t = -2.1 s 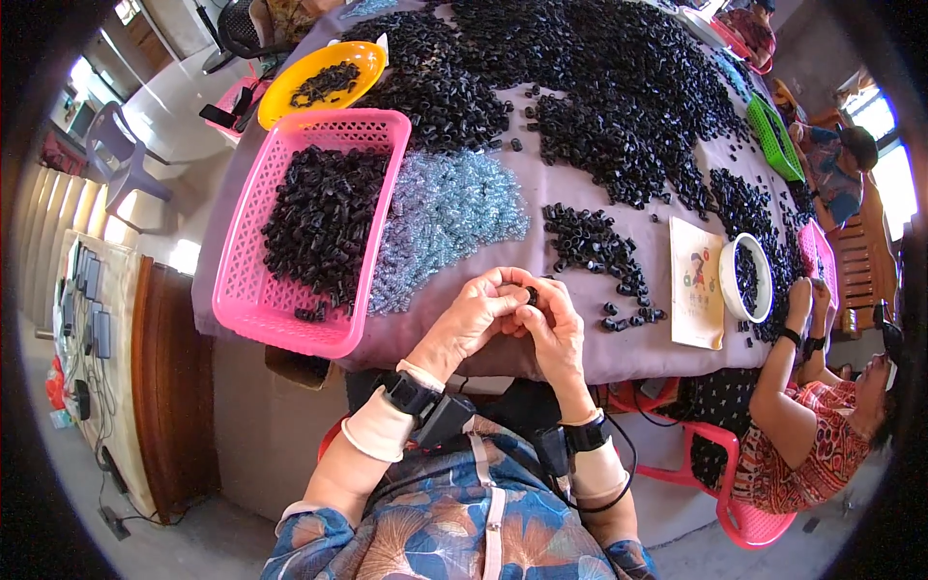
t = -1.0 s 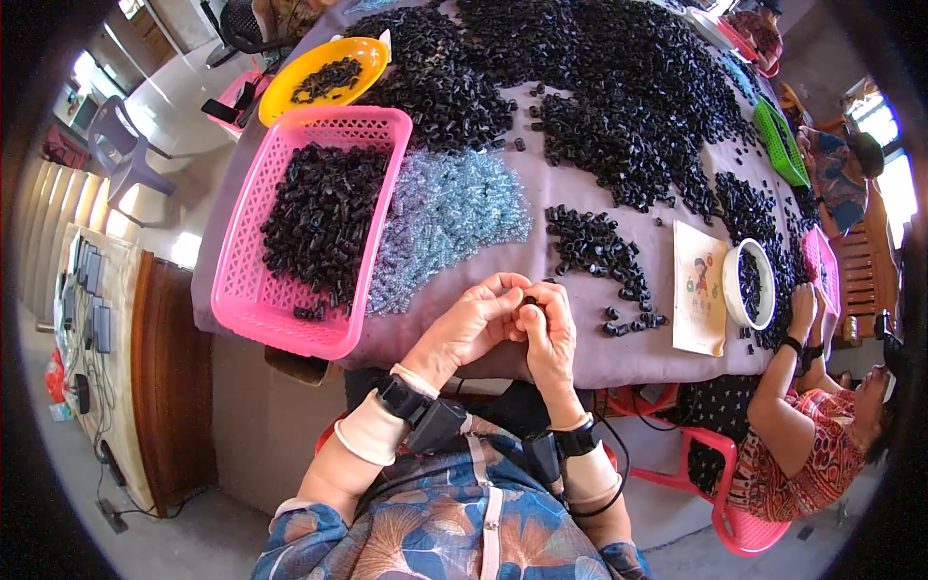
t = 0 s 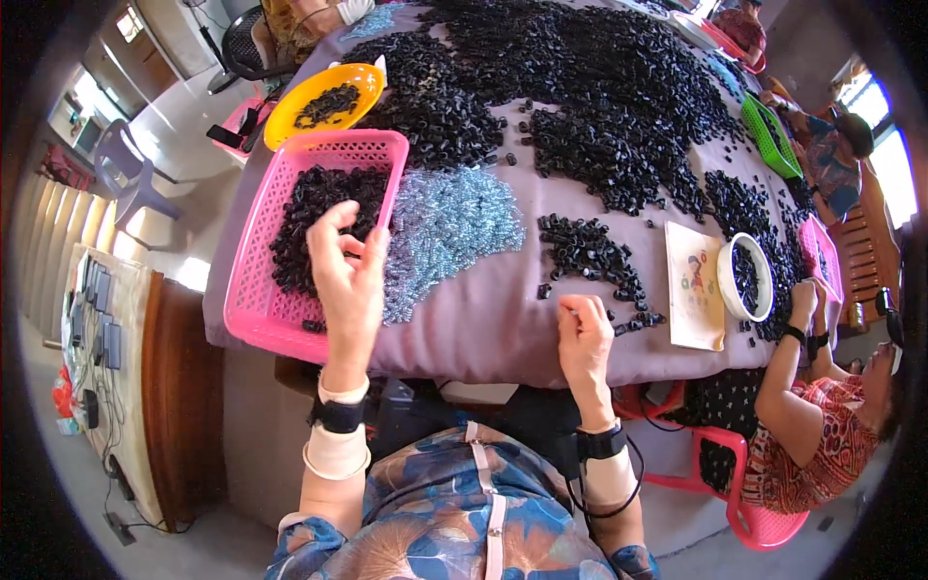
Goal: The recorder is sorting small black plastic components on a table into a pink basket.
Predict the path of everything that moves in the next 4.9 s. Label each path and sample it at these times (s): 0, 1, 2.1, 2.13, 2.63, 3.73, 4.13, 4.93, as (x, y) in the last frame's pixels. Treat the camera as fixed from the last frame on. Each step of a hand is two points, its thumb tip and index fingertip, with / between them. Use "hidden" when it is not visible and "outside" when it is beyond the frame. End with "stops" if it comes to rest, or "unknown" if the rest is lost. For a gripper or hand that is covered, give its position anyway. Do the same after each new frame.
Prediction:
left hand: (383, 229)/(353, 207) (509, 298)/(508, 291) (499, 298)/(499, 292) (500, 298)/(500, 292) (496, 290)/(495, 278) (499, 286)/(497, 305) (483, 262)/(488, 295) (538, 311)/(529, 301)
right hand: (565, 310)/(565, 301) (570, 298)/(572, 290) (501, 259)/(500, 251) (501, 258)/(501, 251) (513, 270)/(514, 264) (513, 305)/(513, 302) (528, 314)/(529, 311) (572, 312)/(572, 310)

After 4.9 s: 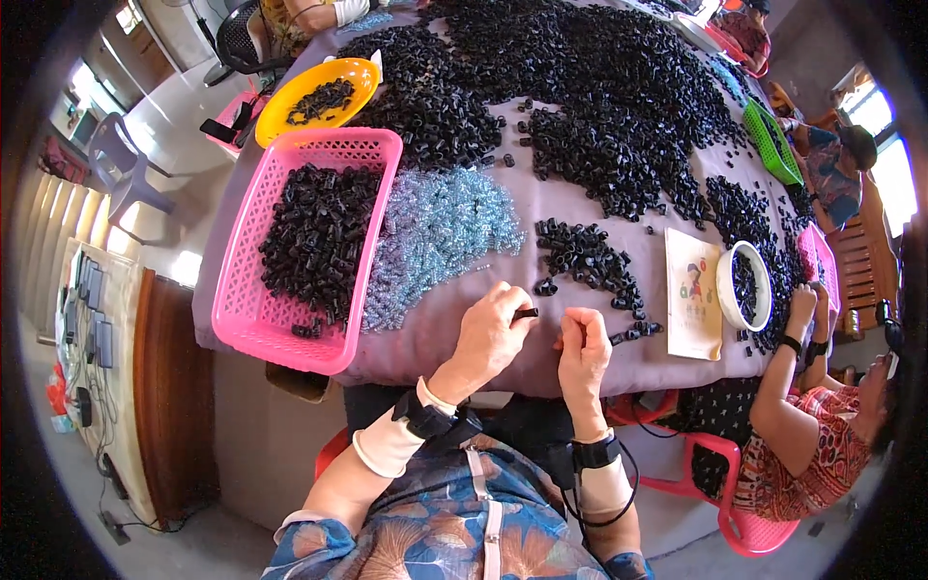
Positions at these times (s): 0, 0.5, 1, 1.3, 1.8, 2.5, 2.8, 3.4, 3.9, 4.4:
left hand: (533, 318)/(523, 308) (530, 327)/(524, 318) (530, 330)/(529, 322) (534, 326)/(533, 320) (537, 322)/(530, 316) (520, 304)/(532, 292) (520, 304)/(533, 293) (525, 302)/(530, 293) (518, 303)/(523, 294) (512, 301)/(514, 288)
right hand: (567, 320)/(568, 317) (550, 328)/(549, 323) (545, 331)/(546, 328) (549, 327)/(549, 323) (558, 316)/(556, 309) (570, 298)/(572, 291) (539, 311)/(539, 305) (531, 314)/(535, 312) (515, 321)/(525, 302) (507, 319)/(511, 298)

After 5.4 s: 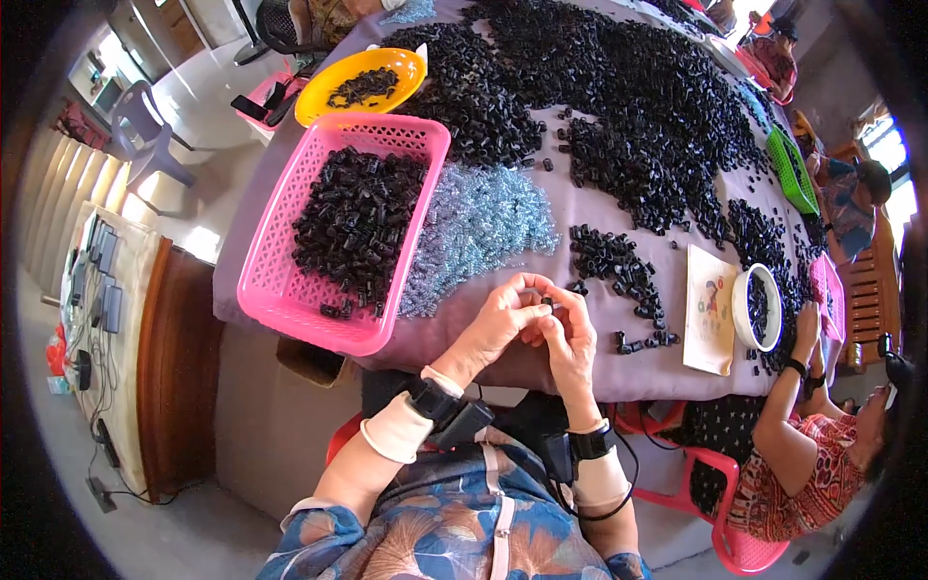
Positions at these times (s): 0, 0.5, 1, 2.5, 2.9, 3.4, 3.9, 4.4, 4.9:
left hand: (548, 308)/(551, 288) (402, 218)/(385, 197) (505, 309)/(508, 304) (564, 312)/(566, 301) (556, 321)/(566, 307) (559, 323)/(569, 309) (562, 316)/(566, 306) (555, 307)/(562, 291) (549, 299)/(561, 288)
right hand: (543, 316)/(544, 297) (530, 294)/(529, 280) (533, 281)/(535, 274) (590, 320)/(591, 313) (579, 323)/(579, 316) (577, 327)/(578, 321) (596, 295)/(597, 286) (593, 305)/(598, 291) (583, 303)/(585, 293)

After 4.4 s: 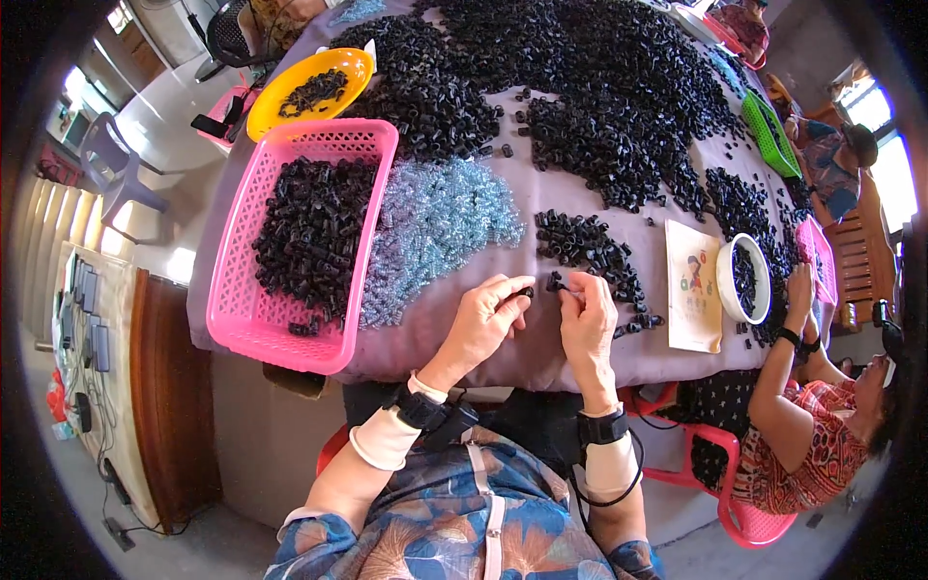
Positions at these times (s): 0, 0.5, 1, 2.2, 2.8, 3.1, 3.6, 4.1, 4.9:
small black plastic socket: (525, 291) (524, 290) (527, 290) (532, 300) (522, 292) (524, 295) (524, 296) (446, 257) hidden
left hand: (527, 301)/(534, 283) (520, 293)/(532, 280) (520, 293)/(528, 286) (527, 294)/(537, 288) (520, 294)/(527, 280) (517, 294)/(524, 275) (521, 301)/(528, 276) (464, 267)/(454, 248) (452, 293)/(454, 288)
right hand: (568, 293)/(572, 279) (557, 293)/(558, 282) (547, 300)/(546, 291) (527, 310)/(534, 303) (513, 309)/(518, 285) (513, 309)/(516, 286) (515, 307)/(514, 295) (521, 299)/(519, 288) (469, 268)/(473, 264)

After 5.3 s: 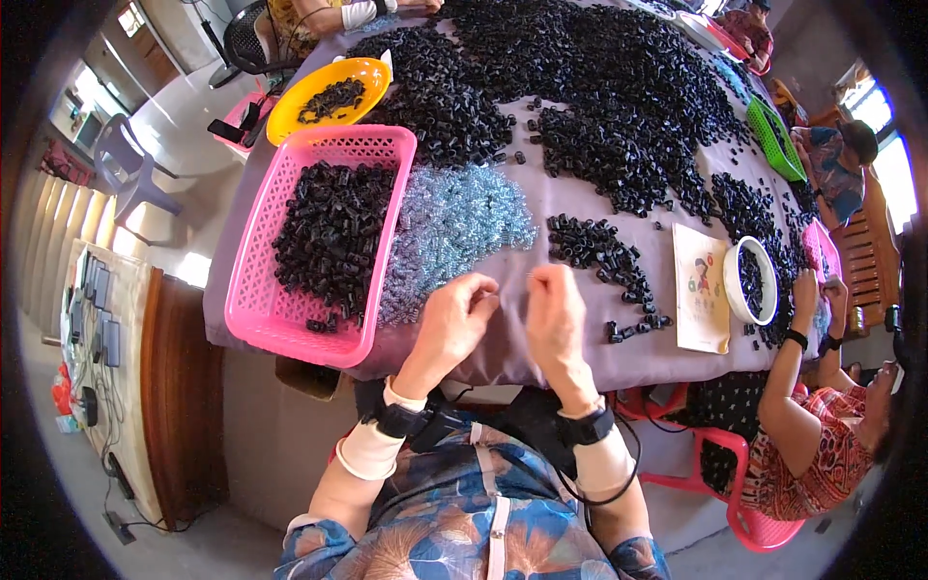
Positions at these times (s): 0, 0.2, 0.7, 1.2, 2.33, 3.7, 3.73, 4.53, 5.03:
small black plastic socket: hidden hidden (557, 269) (534, 292) (545, 291) (543, 297) (543, 297) (539, 291) (537, 291)
left hand: (489, 301)/(487, 289) (540, 297)/(542, 281) (552, 283)/(550, 277) (544, 291)/(548, 290) (544, 292)/(552, 286) (538, 284)/(545, 285) (538, 284)/(545, 285) (533, 281)/(540, 281) (530, 281)/(538, 278)
right hand: (536, 285)/(537, 278) (586, 297)/(587, 295) (578, 302)/(582, 299) (574, 301)/(574, 299) (562, 309)/(562, 304) (543, 306)/(551, 302) (543, 306)/(551, 302) (545, 297)/(551, 292) (568, 275)/(570, 267)

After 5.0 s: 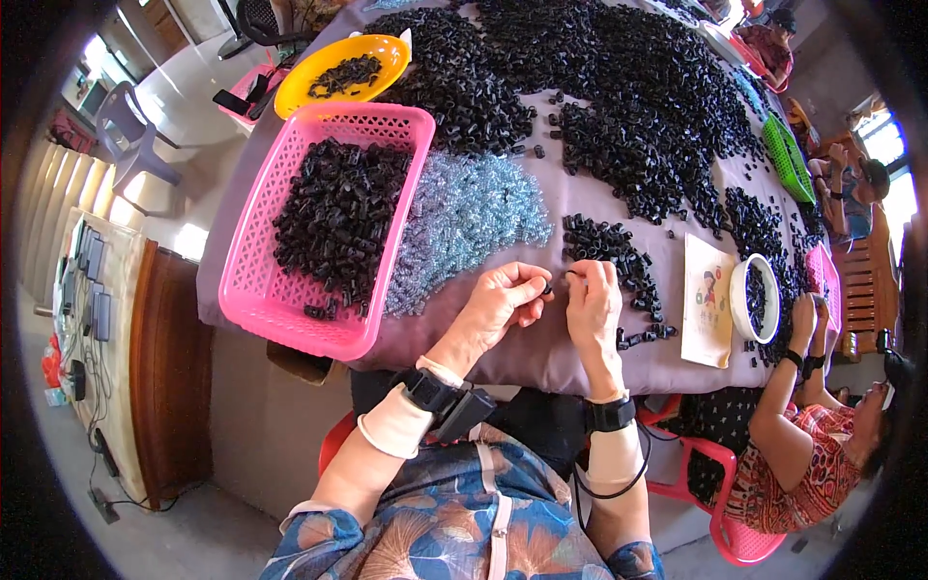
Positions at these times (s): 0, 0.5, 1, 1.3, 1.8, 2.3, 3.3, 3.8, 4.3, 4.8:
small black plastic cap: (570, 275) (561, 297) hidden hidden hidden hidden hidden hidden hidden hidden
tiny clear blue bulb: hidden hidden hidden hidden hidden hidden hidden (543, 240) (533, 274) (549, 286)
left hand: (540, 279)/(549, 277) (540, 277)/(547, 272) (542, 280)/(550, 276) (544, 282)/(552, 280) (547, 287)/(554, 281) (545, 291)/(549, 279) (542, 287)/(540, 275) (396, 231)/(393, 217) (526, 275)/(529, 263) (525, 264)/(522, 275)
right hand: (578, 276)/(580, 268) (562, 298)/(558, 287) (555, 296)/(558, 288) (556, 299)/(559, 295) (556, 299)/(558, 295) (540, 303)/(546, 283) (545, 297)/(541, 286) (543, 245)/(550, 236) (541, 276)/(538, 273) (548, 290)/(548, 281)

